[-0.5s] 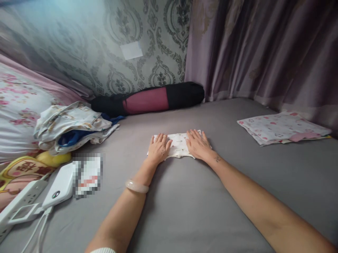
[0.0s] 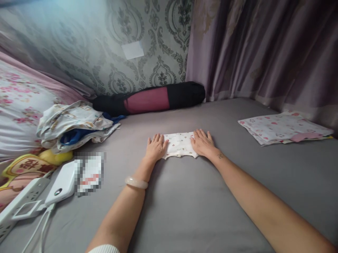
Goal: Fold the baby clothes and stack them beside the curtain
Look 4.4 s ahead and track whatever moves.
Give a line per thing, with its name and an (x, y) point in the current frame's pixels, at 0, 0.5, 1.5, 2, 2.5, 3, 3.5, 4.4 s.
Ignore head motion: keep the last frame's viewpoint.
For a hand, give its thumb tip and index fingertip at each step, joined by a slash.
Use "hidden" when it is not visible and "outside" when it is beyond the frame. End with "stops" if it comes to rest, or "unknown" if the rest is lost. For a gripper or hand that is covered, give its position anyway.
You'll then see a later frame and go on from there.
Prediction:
left hand: (168, 141)/(164, 136) (171, 142)/(169, 137) (163, 133)/(167, 134) (149, 130)/(157, 131) (137, 132)/(147, 131) (142, 132)/(148, 131) (164, 141)/(166, 137) (152, 138)/(151, 140)
right hand: (192, 138)/(194, 132) (184, 140)/(187, 133) (171, 140)/(171, 134) (166, 140)/(168, 135) (158, 143)/(160, 135) (161, 142)/(162, 134) (170, 142)/(169, 136) (205, 134)/(204, 136)

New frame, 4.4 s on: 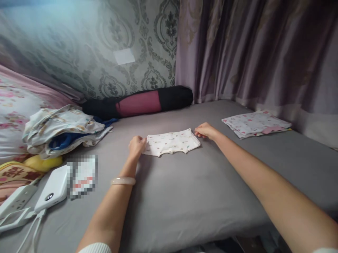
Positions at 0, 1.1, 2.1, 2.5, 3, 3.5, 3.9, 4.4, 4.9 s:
small white dotted baby garment: (172, 142) (182, 138) (265, 113) (262, 116) (258, 119) (253, 122) (253, 123) (252, 124) (261, 121)
left hand: (146, 138)/(144, 141) (159, 134)/(156, 136) (240, 118)/(238, 120) (241, 121)/(239, 123) (236, 124)/(238, 126) (217, 131)/(215, 128) stops

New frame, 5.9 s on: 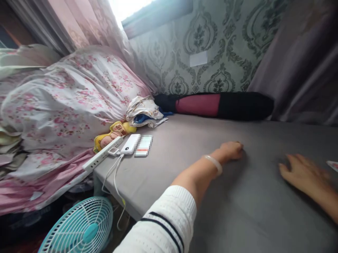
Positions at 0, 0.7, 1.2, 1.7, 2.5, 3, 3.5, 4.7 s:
white lion-print long-sleeve baby shirt: (142, 108) (142, 108) (142, 108) (155, 110) (181, 115) (209, 125) (219, 142) (246, 138)
left hand: (241, 152)/(243, 153) (158, 121)/(160, 121) unknown
right hand: (283, 162)/(285, 151) (209, 154)/(212, 148) (209, 154)/(212, 149) (209, 154)/(212, 149) (209, 154)/(211, 149) (216, 148)/(215, 147) (230, 138)/(230, 135) (290, 127)/(288, 124)

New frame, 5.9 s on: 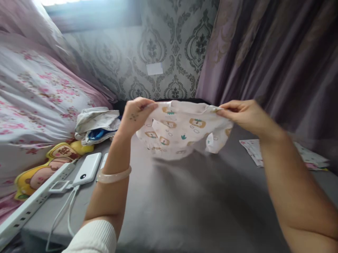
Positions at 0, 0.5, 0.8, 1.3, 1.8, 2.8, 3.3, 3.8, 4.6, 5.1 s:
white lion-print long-sleeve baby shirt: (182, 129) (191, 129) (188, 119) (190, 124) (189, 122) (185, 166) (184, 161) (184, 152) stops
left hand: (156, 107)/(156, 107) (165, 102)/(162, 103) unknown
right hand: (216, 112)/(214, 113) (216, 102)/(217, 103) (218, 102)/(217, 102) (214, 94)/(213, 97) (215, 96)/(213, 96) (201, 134)/(201, 135) (196, 134)/(196, 135) (194, 129)/(195, 130) (190, 129)/(194, 132) unknown

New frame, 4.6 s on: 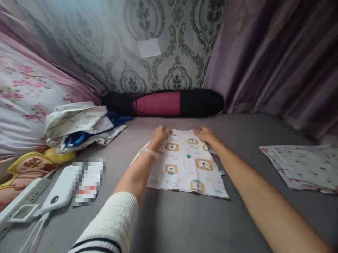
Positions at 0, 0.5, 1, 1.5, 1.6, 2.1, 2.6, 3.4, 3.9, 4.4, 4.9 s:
left hand: (170, 130)/(166, 132) (150, 145)/(146, 148) (138, 147)/(136, 147) (172, 156)/(173, 154) (206, 183)/(205, 179) (224, 195)/(220, 192) (230, 195)/(226, 195) (222, 183)/(223, 183) (220, 184)/(210, 168) (227, 194)/(218, 172) (201, 191)/(204, 180)

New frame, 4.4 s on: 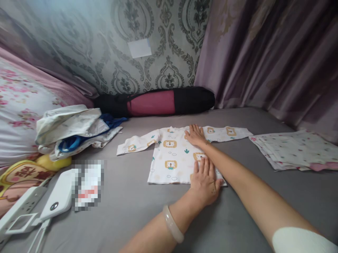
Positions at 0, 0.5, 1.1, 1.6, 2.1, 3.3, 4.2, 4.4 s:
left hand: (223, 181)/(213, 163) (200, 181)/(202, 171) (153, 172)/(149, 167) (161, 167)/(159, 161) (183, 164)/(176, 154) (179, 157)/(173, 149) (171, 155)/(165, 147) (171, 156)/(165, 147)
right hand: (186, 132)/(190, 126) (188, 140)/(190, 130) (199, 177)/(192, 163) (202, 181)/(194, 181) (182, 148)/(181, 141) (173, 126)/(171, 126) (170, 141)/(170, 135) (177, 149)/(174, 143)

